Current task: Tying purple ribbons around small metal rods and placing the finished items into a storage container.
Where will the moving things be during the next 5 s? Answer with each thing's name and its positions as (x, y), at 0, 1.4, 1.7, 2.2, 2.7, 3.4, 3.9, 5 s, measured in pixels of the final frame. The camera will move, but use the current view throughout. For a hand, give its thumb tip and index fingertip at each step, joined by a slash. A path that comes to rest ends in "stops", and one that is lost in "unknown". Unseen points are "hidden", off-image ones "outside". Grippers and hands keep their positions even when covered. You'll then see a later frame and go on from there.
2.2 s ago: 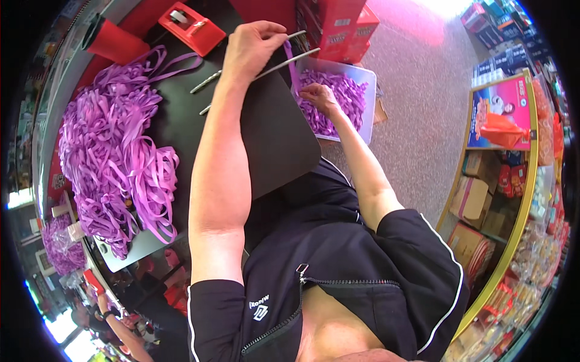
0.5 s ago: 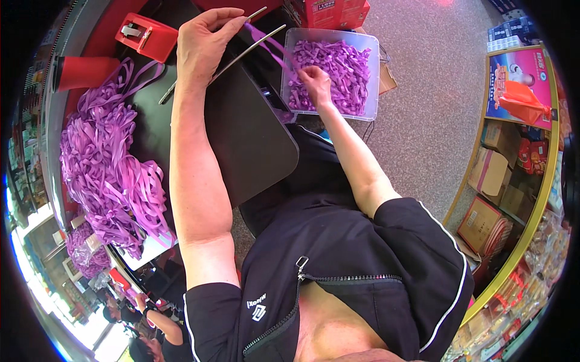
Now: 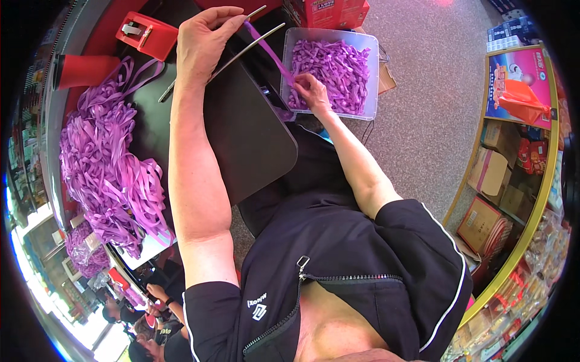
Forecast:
purple ribbon: (271, 52) (271, 52) (268, 47) (269, 46) (270, 53) (276, 59) (310, 83) outside
left hand: (240, 19)/(239, 10) (242, 17)/(241, 10) (240, 18)/(240, 10) (241, 18)/(241, 10) (243, 17)/(243, 9) (242, 17)/(242, 11) (249, 12)/(250, 6) (247, 25)/(236, 1)
right hand: (295, 85)/(298, 79) (293, 83)/(295, 82) (289, 77)/(288, 79) (291, 77)/(291, 80) (290, 81)/(294, 78) (308, 97)/(305, 94) (364, 156)/(358, 154) outside

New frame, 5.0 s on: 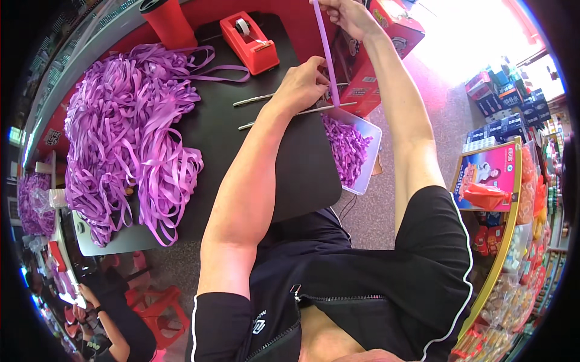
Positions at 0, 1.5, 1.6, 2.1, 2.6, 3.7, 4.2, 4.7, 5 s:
purple ribbon: (328, 59) (331, 100) (328, 100) (340, 116) (336, 76) (333, 93) stops
left hand: (326, 88)/(323, 65) (323, 90)/(326, 84) (323, 89)/(327, 81) (324, 86)/(329, 78) (327, 86)/(322, 65) (328, 75)/(330, 59) (336, 97)/(325, 93) (299, 71)/(316, 74) (303, 71)/(322, 72)
right hand: outside/(315, 3) (329, 126)/(319, 129) (336, 143)/(324, 146) (375, 162)/(356, 165) (362, 33)/(333, 42) (360, 102)/(339, 109) (354, 99)/(337, 107) (355, 100)/(339, 104) (340, 57)/(332, 51)

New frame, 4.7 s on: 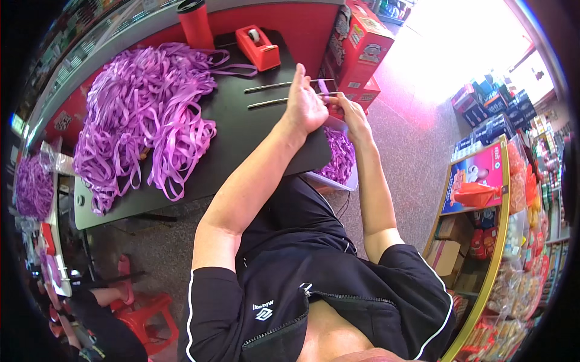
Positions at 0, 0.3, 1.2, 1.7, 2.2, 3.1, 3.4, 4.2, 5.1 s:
piece of clear tape: hidden hidden hidden hidden (274, 46) (332, 74) (334, 76) (337, 80) (336, 89)
left hand: (297, 66)/(310, 76) (300, 66)/(314, 74) (293, 65)/(330, 65) (295, 64)/(335, 62) (293, 64)/(335, 60) (316, 70)/(332, 70) (327, 77)/(330, 76) (332, 79)/(333, 77) (332, 86)/(332, 87)
right hand: (340, 94)/(328, 99) (327, 56)/(321, 54) (277, 35)/(282, 42) (280, 48)/(281, 55) (278, 48)/(281, 55) (341, 69)/(338, 73) (340, 75)/(335, 80) (345, 80)/(338, 86) (337, 98)/(337, 88)

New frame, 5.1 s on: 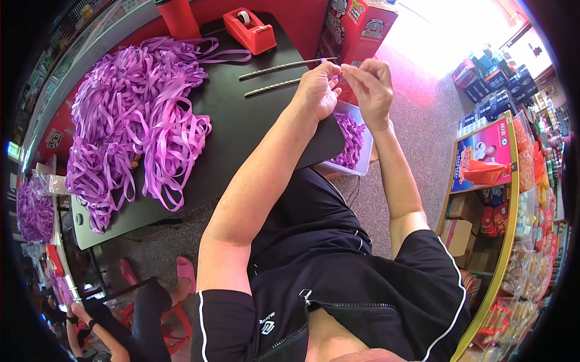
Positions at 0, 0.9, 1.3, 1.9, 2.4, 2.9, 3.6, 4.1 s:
left hand: (336, 64)/(336, 65) (336, 54)/(340, 59) (340, 60)/(337, 59) (329, 57)/(339, 57) (345, 64)/(338, 61) (339, 63)/(334, 62) (333, 55)/(333, 59) (305, 46)/(326, 58)
right hand: (344, 77)/(344, 67) (355, 62)/(352, 54) (356, 62)/(353, 54) (360, 59)/(355, 53) (352, 69)/(348, 64) (371, 54)/(358, 52) (349, 61)/(344, 62) (325, 63)/(326, 68)

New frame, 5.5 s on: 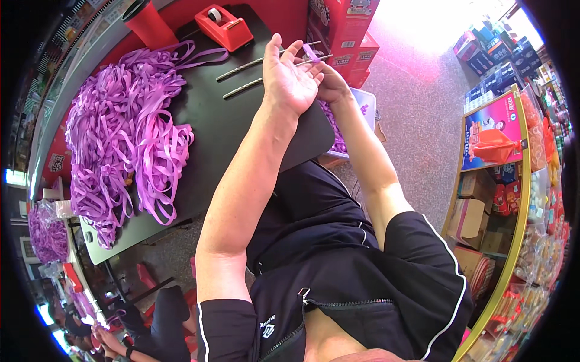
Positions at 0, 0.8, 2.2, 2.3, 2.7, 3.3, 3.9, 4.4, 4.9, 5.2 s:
left hand: (277, 35)/(306, 43) (278, 36)/(307, 43) (278, 40)/(321, 58) (279, 41)/(321, 59) (276, 44)/(320, 58) (275, 45)/(300, 55) stops
right hand: (315, 57)/(297, 60) (321, 52)/(314, 53) (323, 53)/(318, 55) (319, 57)/(314, 59) (309, 61)/(300, 64) (331, 45)/(328, 50) (319, 50)/(324, 49) (309, 56)/(322, 50) (322, 52)/(326, 53) (313, 50)/(313, 57)

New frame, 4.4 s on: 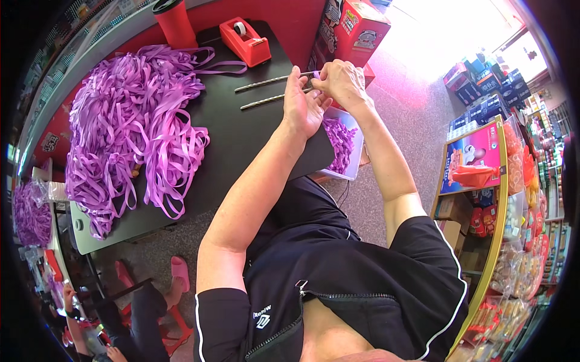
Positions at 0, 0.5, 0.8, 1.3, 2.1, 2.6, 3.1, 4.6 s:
left hand: (294, 68)/(310, 76) (295, 67)/(310, 76) (298, 68)/(310, 77) (316, 98)/(299, 72) unknown
right hand: (315, 81)/(327, 77) (326, 78)/(328, 79) (318, 76)/(316, 81) (323, 64)/(311, 74) (333, 117)/(339, 115) (335, 201)/(333, 202) (340, 226)/(340, 229) (223, 104)/(225, 105)

